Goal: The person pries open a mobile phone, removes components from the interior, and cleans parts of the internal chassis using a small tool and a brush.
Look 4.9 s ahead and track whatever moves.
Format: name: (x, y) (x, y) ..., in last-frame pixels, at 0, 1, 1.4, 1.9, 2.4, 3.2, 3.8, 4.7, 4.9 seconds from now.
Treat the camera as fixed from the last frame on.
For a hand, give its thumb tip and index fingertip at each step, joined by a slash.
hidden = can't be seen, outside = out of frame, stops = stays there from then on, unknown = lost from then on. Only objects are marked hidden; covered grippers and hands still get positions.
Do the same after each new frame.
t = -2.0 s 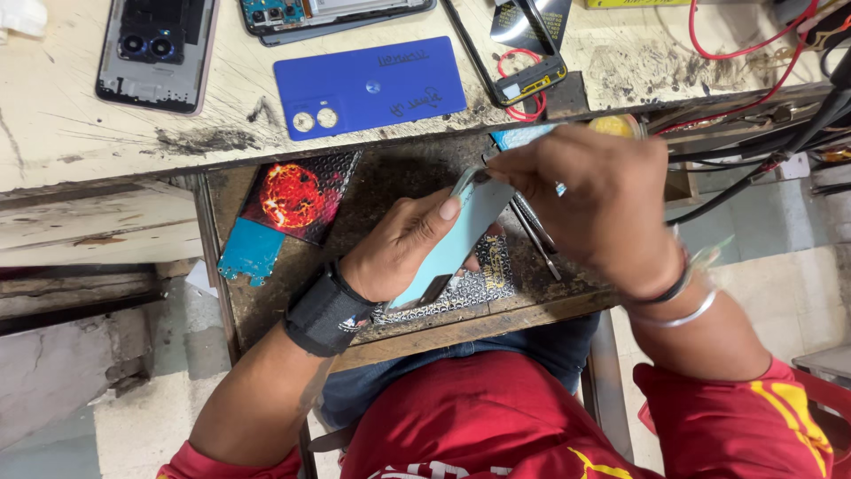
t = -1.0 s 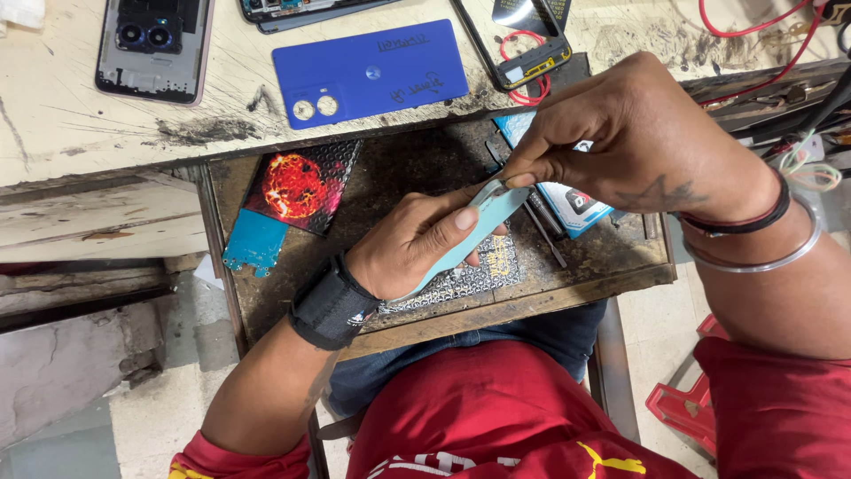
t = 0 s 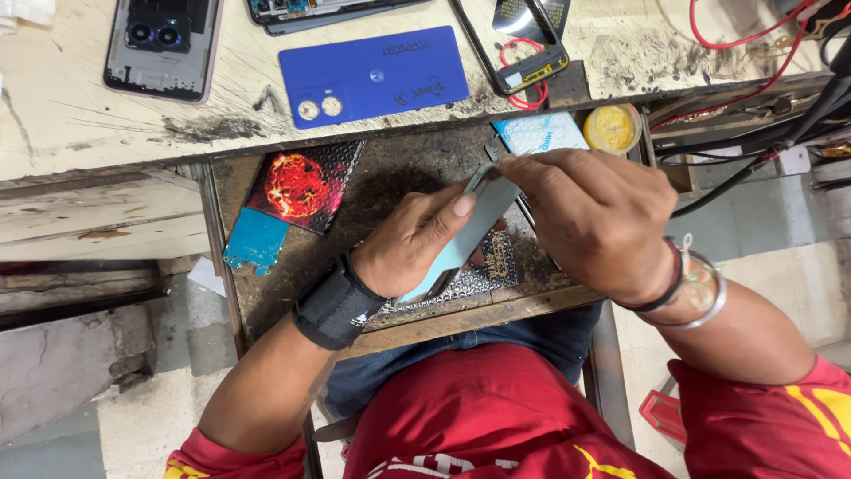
light blue Oppo phone: (460, 237) (487, 235) (473, 240) (427, 187) (374, 170) (376, 170) (381, 171) (399, 168) (401, 167)
small thin metal prying blade: (495, 164) (517, 202) (519, 191) (521, 194) (466, 220) (462, 206) (461, 200) stops
left hand: (466, 199)/(496, 222) (486, 235)/(516, 205) (467, 224)/(511, 202) (355, 164)/(450, 140) (276, 168)/(395, 135) (290, 192)/(380, 127) (306, 205)/(372, 126) (338, 207)/(405, 148) (341, 206)/(407, 148)
right hand: (532, 168)/(508, 158) (547, 197)/(525, 189) (538, 190)/(533, 174) (524, 194)/(533, 186) (474, 216)/(479, 209) (469, 205)/(476, 199) stops

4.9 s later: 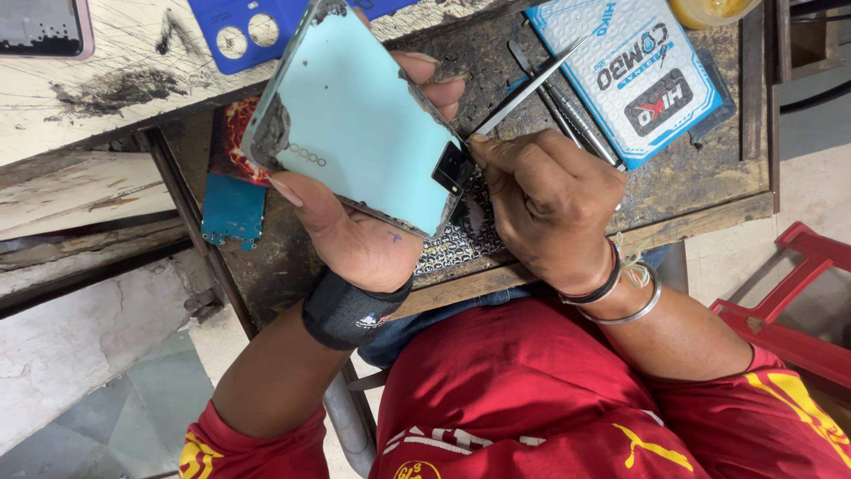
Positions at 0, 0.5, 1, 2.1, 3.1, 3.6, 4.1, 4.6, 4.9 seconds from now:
light blue Oppo phone: (362, 120) (367, 122) (365, 124) (361, 138) (337, 131) (423, 172) (447, 191) stops
small thin metal prying blade: (467, 141) (471, 151) (479, 160) (499, 132) (486, 163) (515, 148) (479, 113) (489, 110) (490, 106)
left hand: (271, 195)/(377, 85) (281, 194)/(385, 80) (254, 185)/(378, 60) (229, 132)/(392, 48) (252, 140)/(350, 35) (391, 117)/(484, 108) (439, 132)/(506, 138) (446, 127)/(504, 154) (445, 124)/(505, 159)
right hand: (482, 149)/(483, 141) (482, 156)/(490, 146) (492, 169)/(495, 158) (512, 140)/(515, 128) (502, 159)/(515, 150) (531, 126)/(541, 127) (490, 100)/(497, 101) (497, 95)/(502, 91) (505, 92)/(502, 90)

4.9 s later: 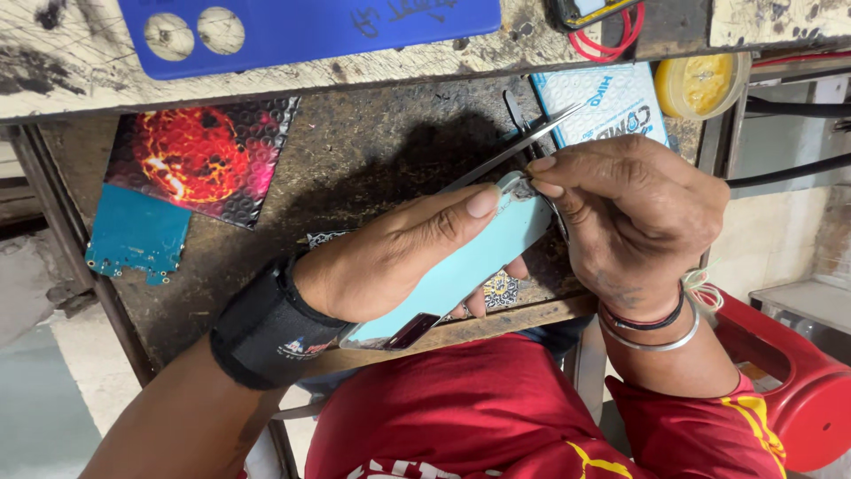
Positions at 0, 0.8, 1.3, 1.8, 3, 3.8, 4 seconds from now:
light blue Oppo phone: (459, 263) (464, 252) (462, 250) (474, 247) (466, 246) stops
small thin metal prying blade: (528, 174) (529, 155) (525, 148) (541, 144) (531, 160) (529, 149) (527, 147)
left hand: (481, 195)/(525, 234) (477, 178)/(524, 239) (477, 175)/(530, 208) (483, 183)/(536, 230) (475, 170)/(536, 134) (474, 170)/(522, 119) (476, 170)/(523, 119)
right hand: (548, 161)/(552, 162) (546, 153)/(551, 154) (554, 158)/(551, 151) (567, 145)/(565, 142) (561, 164)/(559, 159) (548, 155)/(551, 148) (552, 158)/(549, 146)

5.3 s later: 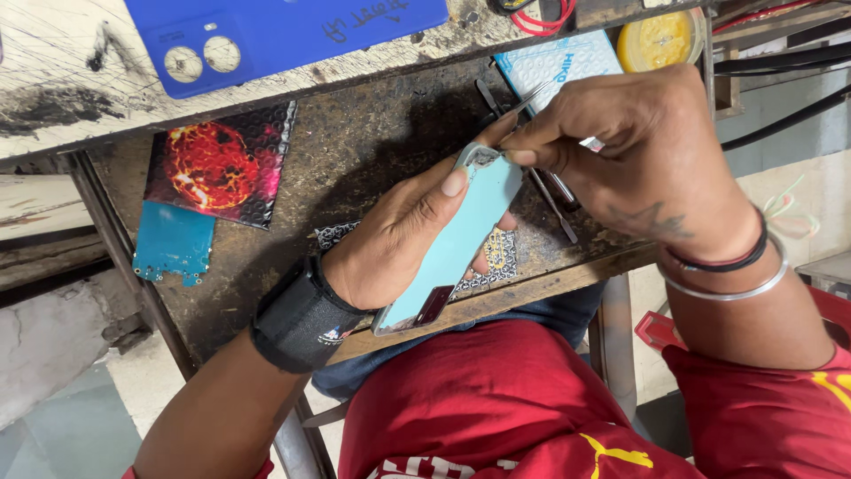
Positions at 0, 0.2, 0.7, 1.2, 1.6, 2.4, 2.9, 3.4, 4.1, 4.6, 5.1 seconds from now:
light blue Oppo phone: (455, 239) (454, 241) (455, 239) (456, 235) (459, 237) (466, 257) (494, 265) (489, 281) (459, 261) (472, 267) (483, 255)
small thin metal prying blade: (503, 150) (504, 152) (500, 151) (499, 143) (501, 141) (531, 182) (566, 238) (558, 281) (506, 218) (495, 250) (503, 246)
left hand: (455, 173)/(511, 131) (455, 175)/(510, 126) (457, 176)/(501, 125) (456, 173)/(495, 105) (458, 170)/(500, 101) (481, 206)/(527, 157) (524, 320)/(531, 154) (516, 345)/(571, 176) (474, 276)/(451, 255) (527, 267)/(445, 237) (538, 253)/(453, 241)
right hand: (527, 148)/(534, 147) (522, 152)/(522, 142) (521, 149)/(515, 140) (542, 147)/(515, 144) (541, 145)/(521, 147) (544, 185)/(534, 167) (597, 256)/(608, 235) (598, 301)/(583, 245) (521, 245)/(554, 207) (521, 277)/(535, 236) (600, 263)/(579, 229)

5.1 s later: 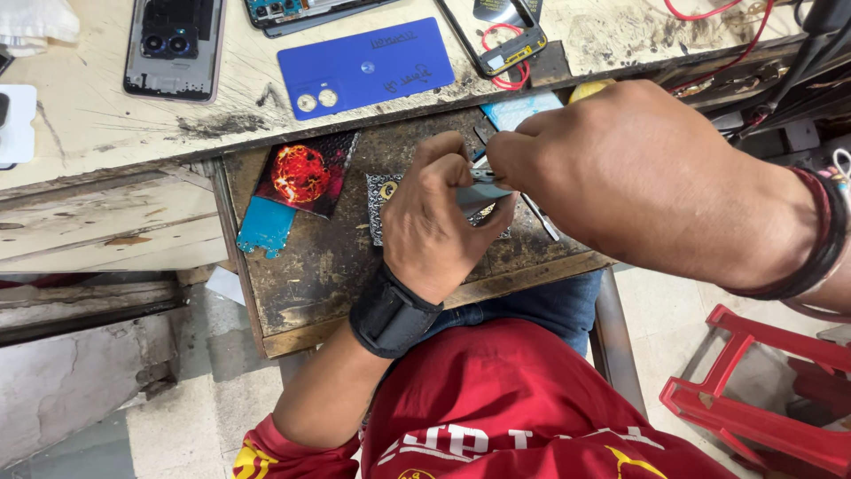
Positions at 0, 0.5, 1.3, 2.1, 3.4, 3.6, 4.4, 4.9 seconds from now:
light blue Oppo phone: (477, 192) (490, 195) (498, 190) (483, 193) (494, 189) (496, 190) (488, 194) (486, 196)
small thin metal prying blade: (488, 176) (514, 180) (525, 187) (523, 208) (511, 212) (503, 215) (489, 218) (483, 218)
left hand: (514, 197)/(457, 171) (515, 200)/(479, 172) (510, 198)/(497, 173) (504, 217)/(513, 199) (502, 219)/(498, 187) (497, 227)/(502, 185) (475, 257)/(503, 198) (467, 275)/(505, 197)
right hand: (545, 177)/(530, 157) (521, 196)/(536, 179) (575, 198)/(543, 185) (527, 218)/(531, 204) (518, 215)/(526, 206) (510, 222)/(516, 212) (498, 226)/(501, 219) (492, 226)/(495, 221)

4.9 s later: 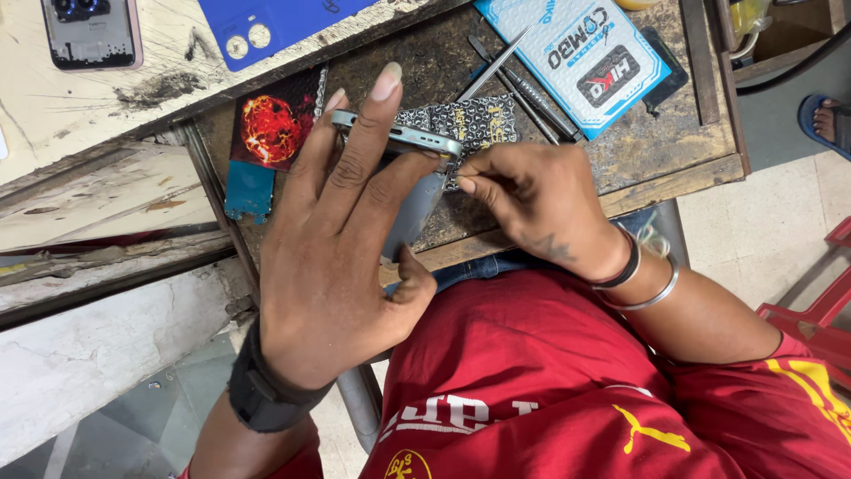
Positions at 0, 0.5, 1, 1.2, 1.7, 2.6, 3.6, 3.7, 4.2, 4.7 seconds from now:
light blue Oppo phone: (406, 157) (404, 158) (404, 160) (406, 162) (402, 163) (405, 168) (399, 178) (395, 179) (407, 171) (452, 195)
left hand: (400, 256)/(423, 157) (400, 260)/(422, 160) (400, 264)/(422, 163) (398, 266)/(423, 164) (397, 268)/(418, 168) (400, 270)/(424, 169) (396, 276)/(411, 180) (395, 280)/(411, 185) (415, 285)/(411, 199) (381, 283)/(355, 168)
right hand: (465, 181)/(470, 175) (477, 193)/(468, 179) (475, 186)/(474, 181) (475, 195)/(465, 179) (467, 185)/(467, 176) (472, 192)/(471, 183) outside outside (468, 195)/(440, 129) (474, 189)/(450, 165)

